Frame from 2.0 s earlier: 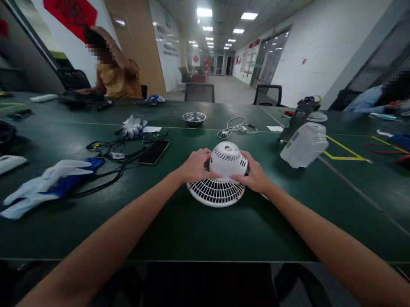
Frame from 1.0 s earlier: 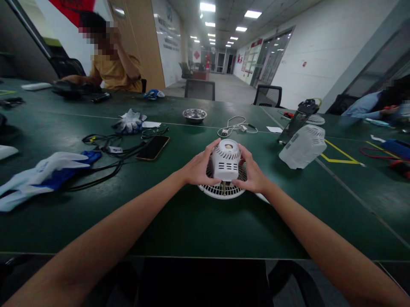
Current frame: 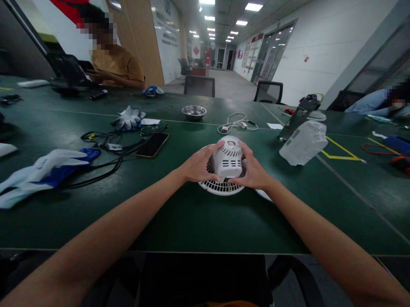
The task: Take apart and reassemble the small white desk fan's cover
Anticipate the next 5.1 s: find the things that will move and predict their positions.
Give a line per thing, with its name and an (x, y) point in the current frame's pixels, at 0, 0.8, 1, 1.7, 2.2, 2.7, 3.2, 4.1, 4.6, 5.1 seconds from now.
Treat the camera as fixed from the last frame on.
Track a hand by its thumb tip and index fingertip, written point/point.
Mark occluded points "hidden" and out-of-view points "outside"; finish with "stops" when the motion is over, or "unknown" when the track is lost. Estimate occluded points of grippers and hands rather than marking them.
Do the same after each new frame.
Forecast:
white fan grille with motor: (222, 179) (217, 163) (231, 146) (228, 156) (220, 157) stops
white vented motor cover: (228, 159) (234, 147) (241, 154) (241, 161) (267, 149) (269, 151) (269, 151) (285, 156) hidden hidden
stack of white motor covers: (304, 142) (304, 142) (304, 142) (304, 142) (304, 142) (304, 140) (302, 128) (308, 136) (311, 136) (304, 140)
left hand: (220, 181)/(223, 141) (197, 141)/(200, 140) (203, 143)/(202, 134) (212, 153)/(211, 154) (207, 155)/(206, 154) stops
right hand: (230, 183)/(238, 141) (232, 164)/(248, 138) (249, 151)/(236, 149) (246, 153)/(236, 152) (271, 150)/(278, 139) (288, 151)/(310, 147) (288, 138)/(304, 137) (303, 139)/(323, 138) (303, 140)/(327, 135) (299, 138)/(334, 127)

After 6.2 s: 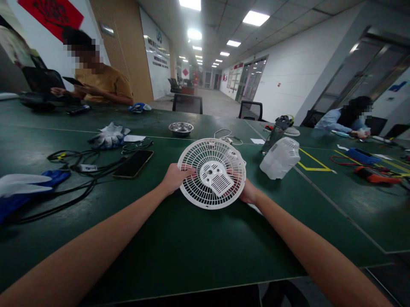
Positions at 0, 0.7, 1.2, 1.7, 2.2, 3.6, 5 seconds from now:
white fan grille with motor: (211, 173) (210, 178) (203, 188) (203, 188) (203, 188) (203, 188) (202, 200)
white vented motor cover: (234, 162) (234, 162) (234, 162) (235, 159) (236, 159) (236, 159) (214, 175)
left hand: (196, 170)/(196, 169) (175, 154)/(192, 163) (189, 166)/(193, 168) (190, 166)/(193, 168) (190, 166)/(194, 169) (191, 165)/(194, 169) (209, 190)/(206, 170)
right hand: (229, 169)/(223, 175) (229, 175)/(238, 161) (230, 175)/(231, 162) (241, 164)/(245, 156) (246, 161)/(236, 161) (246, 161)/(235, 163) (222, 188)/(225, 161)

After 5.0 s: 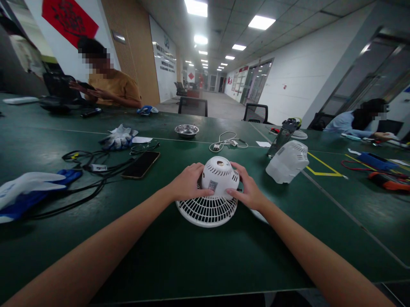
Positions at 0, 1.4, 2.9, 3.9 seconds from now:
white fan grille with motor: (207, 203) (207, 203) (216, 204) (215, 203)
left hand: (214, 193)/(211, 172) (213, 191)/(211, 174) (212, 202)/(211, 159) (211, 201)/(211, 159)
right hand: (227, 191)/(230, 164) (224, 192)/(228, 161) (224, 204)/(230, 162) (226, 202)/(225, 167)

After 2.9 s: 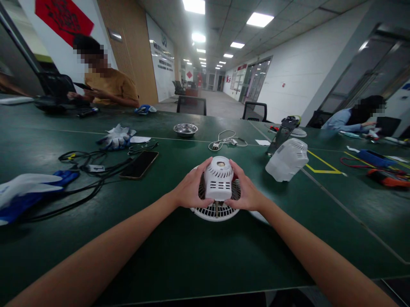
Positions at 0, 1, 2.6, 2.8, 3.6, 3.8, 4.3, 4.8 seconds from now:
white fan grille with motor: (215, 203) (215, 203) (216, 175) (218, 176) (213, 173) stops
stack of white motor covers: (287, 160) (287, 160) (287, 160) (287, 160) (288, 156) (286, 153) (283, 153) (287, 152)
white vented motor cover: (219, 178) (218, 179) hidden (239, 169) (259, 166) stops
left hand: (212, 201)/(210, 157) (211, 201)/(211, 158) (200, 167)/(198, 168) (202, 169)/(199, 168) (198, 169)/(196, 169) stops

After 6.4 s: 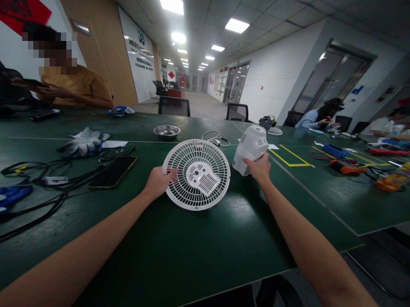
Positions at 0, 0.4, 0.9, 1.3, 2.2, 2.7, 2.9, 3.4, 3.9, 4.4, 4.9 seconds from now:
white fan grille with motor: (196, 175) (197, 175) (197, 175) (196, 175) (196, 174) (191, 186) (187, 188) stops
stack of white motor covers: (251, 148) (265, 150) (264, 155) (260, 155) stops
white vented motor cover: (241, 167) (253, 166) hidden hidden hidden hidden hidden hidden hidden hidden hidden
white vented motor cover: hidden hidden (274, 141) (243, 143) (219, 160) (219, 160) (219, 160) (219, 162) (218, 157) (199, 170) (199, 175)
left hand: (178, 171)/(178, 172) (179, 171)/(179, 172) (178, 170)/(178, 172) (178, 170)/(178, 172) (177, 166)/(178, 172) (164, 156)/(178, 170) (175, 166)/(177, 170) (175, 166)/(176, 168) (175, 169)/(178, 163) (182, 175)/(188, 164) (190, 191)/(192, 175)
right hand: (245, 159)/(259, 155) (259, 157)/(274, 153) (266, 153)/(283, 147) (243, 159)/(256, 148) (213, 172)/(205, 177) (210, 185)/(220, 162) (205, 192)/(212, 168) (222, 172)/(225, 155) (228, 163)/(230, 153) (209, 181)/(210, 158) (208, 188)/(207, 162)

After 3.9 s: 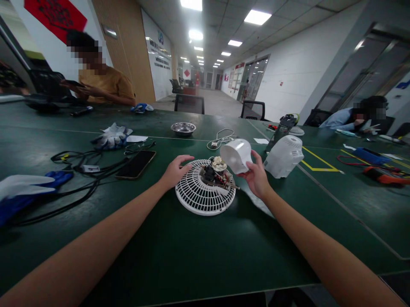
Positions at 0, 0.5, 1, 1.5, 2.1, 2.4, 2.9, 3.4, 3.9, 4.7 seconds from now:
white fan grille with motor: (206, 185) (206, 185) (206, 185) (206, 185) (210, 196) (214, 197) (214, 198) (214, 192) (209, 187) (221, 172)
white vented motor cover: (236, 156) (218, 168) (218, 173) (218, 173) (220, 174) (218, 175) (218, 176) (222, 174) (221, 173) (240, 157)
left hand: (192, 165)/(195, 159) (200, 171)/(205, 161) (208, 189)/(209, 172) (209, 190)/(210, 168) (207, 182)/(210, 166) (212, 199)/(207, 154) (211, 196)/(212, 158) (207, 184)/(207, 156) (194, 163)/(191, 157) (189, 159)/(190, 151)
right hand: (247, 162)/(249, 152) (227, 180)/(228, 156) (226, 187)/(225, 161) (223, 189)/(224, 161) (225, 193)/(230, 157) (226, 196)/(228, 160) (226, 197)/(225, 163) (236, 187)/(231, 159) (222, 194)/(229, 157) (241, 168)/(248, 151)

